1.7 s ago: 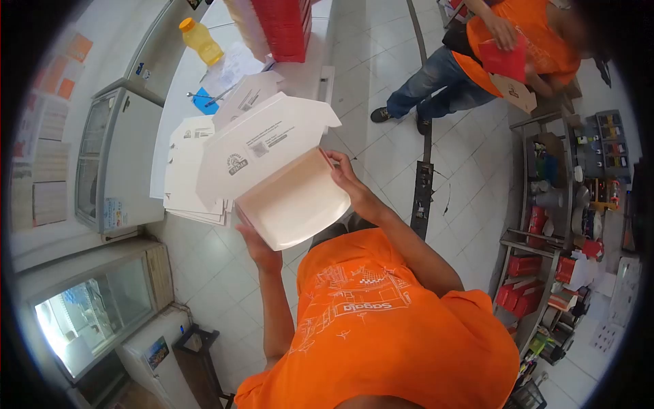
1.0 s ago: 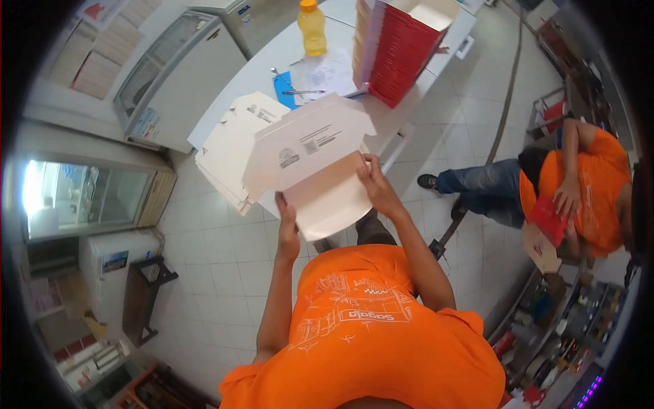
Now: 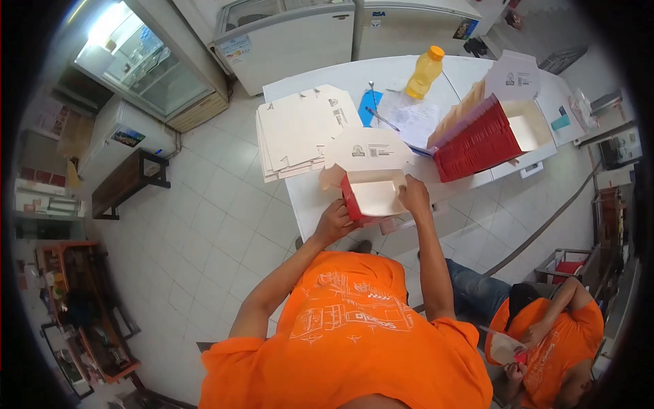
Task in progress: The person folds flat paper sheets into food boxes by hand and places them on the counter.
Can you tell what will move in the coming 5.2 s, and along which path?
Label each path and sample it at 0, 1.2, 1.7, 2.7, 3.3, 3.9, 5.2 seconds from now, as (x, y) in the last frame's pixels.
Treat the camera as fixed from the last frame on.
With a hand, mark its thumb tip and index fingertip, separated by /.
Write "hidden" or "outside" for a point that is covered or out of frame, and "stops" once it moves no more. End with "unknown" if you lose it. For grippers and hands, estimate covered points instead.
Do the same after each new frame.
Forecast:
red and cream paper food box: (371, 179) (366, 175) (364, 181) (356, 187) stops
red and cream paper food box: (306, 124) (306, 124) (306, 124) (306, 124) (304, 110) (255, 116) (162, 237)
left hand: (359, 224)/(359, 214) (352, 219)/(343, 191) (363, 223)/(346, 191) (301, 165)/(298, 143) (298, 132)/(300, 130) (242, 162)/(249, 151) (181, 233)/(184, 225)
right hand: (403, 186)/(405, 182) (347, 197)/(354, 196) (397, 160)/(402, 159) (413, 184)/(416, 183) (403, 219)/(404, 216) (282, 186)/(290, 159) (212, 228)/(197, 223)

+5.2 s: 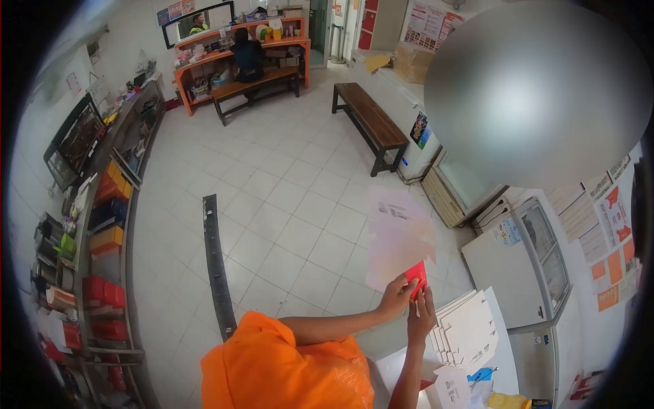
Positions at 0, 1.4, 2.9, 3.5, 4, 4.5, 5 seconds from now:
red and cream paper food box: (402, 245) (379, 370) (385, 368) (428, 308) (429, 302) (419, 374) (423, 376)
left hand: (417, 279)/(420, 277) (395, 354)/(401, 348) (392, 358)/(386, 366) (426, 314)/(429, 316) (432, 327)/(433, 334) (425, 357)/(437, 346) (406, 392)/(444, 363)
right hand: (412, 301)/(420, 289) (395, 362)/(396, 360) (407, 363)/(407, 357) (407, 342)/(419, 340) (427, 336)/(433, 335) (465, 363)/(468, 351) (462, 368)/(468, 361)

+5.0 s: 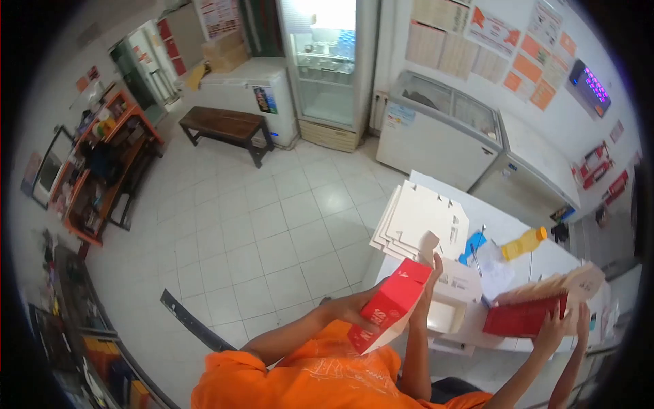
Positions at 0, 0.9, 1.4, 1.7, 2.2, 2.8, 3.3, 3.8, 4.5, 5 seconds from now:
red and cream paper food box: (393, 302) (448, 297) (447, 291) (445, 293) (444, 292) (440, 296) (439, 298) (446, 305) stops
red and cream paper food box: (429, 218) (429, 218) (429, 218) (429, 218) (429, 218) (429, 218) (429, 218) (429, 218) (433, 222) (437, 233)
left hand: (375, 334)/(395, 281) (413, 322)/(419, 318) (414, 321)/(415, 314) (413, 318)/(419, 303) (412, 315)/(419, 291) (415, 321)/(423, 293) (413, 321)/(425, 294) (407, 246)/(411, 232) (425, 227)/(427, 223) (415, 251)/(420, 242)
right hand: (421, 270)/(426, 256) (460, 316)/(468, 313) (427, 317)/(436, 307) (418, 320)/(422, 315) (420, 299)/(423, 297) (463, 299)/(459, 300) (460, 300)/(459, 299) (468, 320)/(467, 321) (428, 367)/(427, 364) (420, 287)/(443, 275)

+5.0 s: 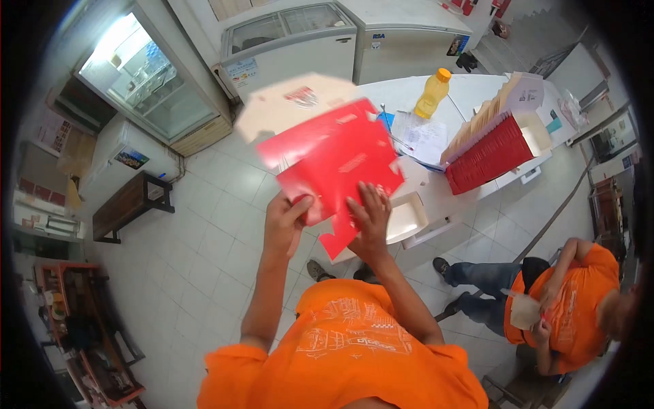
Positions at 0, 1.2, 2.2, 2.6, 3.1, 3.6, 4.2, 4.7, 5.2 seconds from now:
red and cream paper food box: (325, 153) (276, 199) (293, 253) (292, 223) (312, 286) (338, 281) (343, 253) (298, 205) (303, 204)
left hand: (304, 198)/(304, 184) (295, 230)/(305, 222) (249, 247)/(240, 217) (268, 257)/(270, 252) (316, 284)/(325, 279) (328, 275)/(336, 281) (343, 259)/(344, 257) (313, 224)/(307, 212) (303, 213)/(304, 197)
right hand: (344, 219)/(354, 194) (324, 231)/(318, 202) (318, 261)/(322, 226) (341, 224)/(345, 201) (320, 279)/(315, 273) (350, 258)/(346, 251) (364, 245)/(365, 234) (350, 232)/(343, 220) (345, 228)/(342, 214)

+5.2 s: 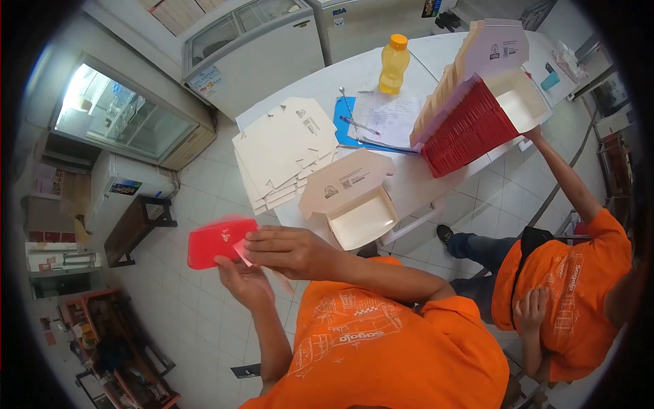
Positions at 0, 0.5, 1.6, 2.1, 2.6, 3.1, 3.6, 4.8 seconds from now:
red and cream paper food box: (224, 243) (258, 233) (276, 251) (335, 227) (353, 203) stops
left hand: (214, 259)/(224, 236) (154, 310)/(168, 266) (266, 290)/(284, 261) (326, 262)/(329, 237) (339, 254)/(335, 249) (333, 248)/(329, 232) (339, 245)/(324, 217) (284, 184)/(281, 189)
right hand: (261, 265)/(251, 255) (262, 235)/(260, 198) (285, 214)/(304, 189) (343, 223)/(352, 211) (392, 202)/(396, 190) (335, 249)/(340, 237) (325, 224)/(332, 222) (420, 207)/(415, 205)

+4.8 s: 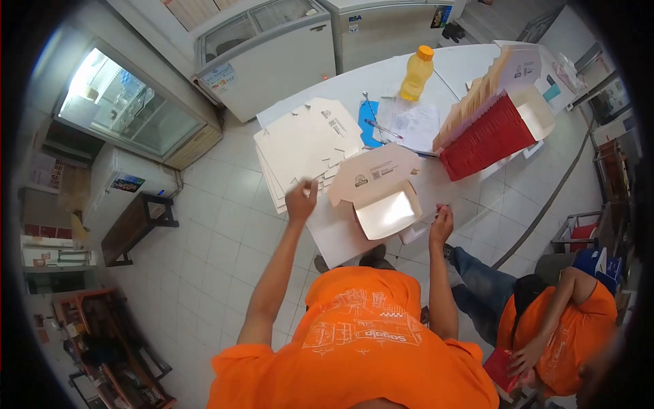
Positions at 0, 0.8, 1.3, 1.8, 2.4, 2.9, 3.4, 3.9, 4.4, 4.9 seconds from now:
red and cream paper food box: (307, 143) (316, 143) (283, 114) (234, 183) (227, 225) (254, 208) (265, 209) (289, 212) (311, 195) (307, 278)
left hand: (316, 181)/(312, 186) (306, 133)/(299, 130) (267, 149)/(260, 149) (257, 214)/(254, 208) (208, 240)/(202, 233) (266, 225)/(266, 212) (265, 227)/(273, 214) (294, 225)/(301, 207) (326, 232)/(332, 207) (284, 293)/(292, 289)
right hand: (443, 207)/(437, 206) (437, 237)/(433, 236) (319, 209)/(331, 171) (279, 224)/(271, 202) (289, 252)/(275, 192) (308, 261)/(301, 247) (322, 273)/(305, 256) (323, 241)/(325, 209) (344, 239)/(348, 206) (310, 276)/(300, 256)

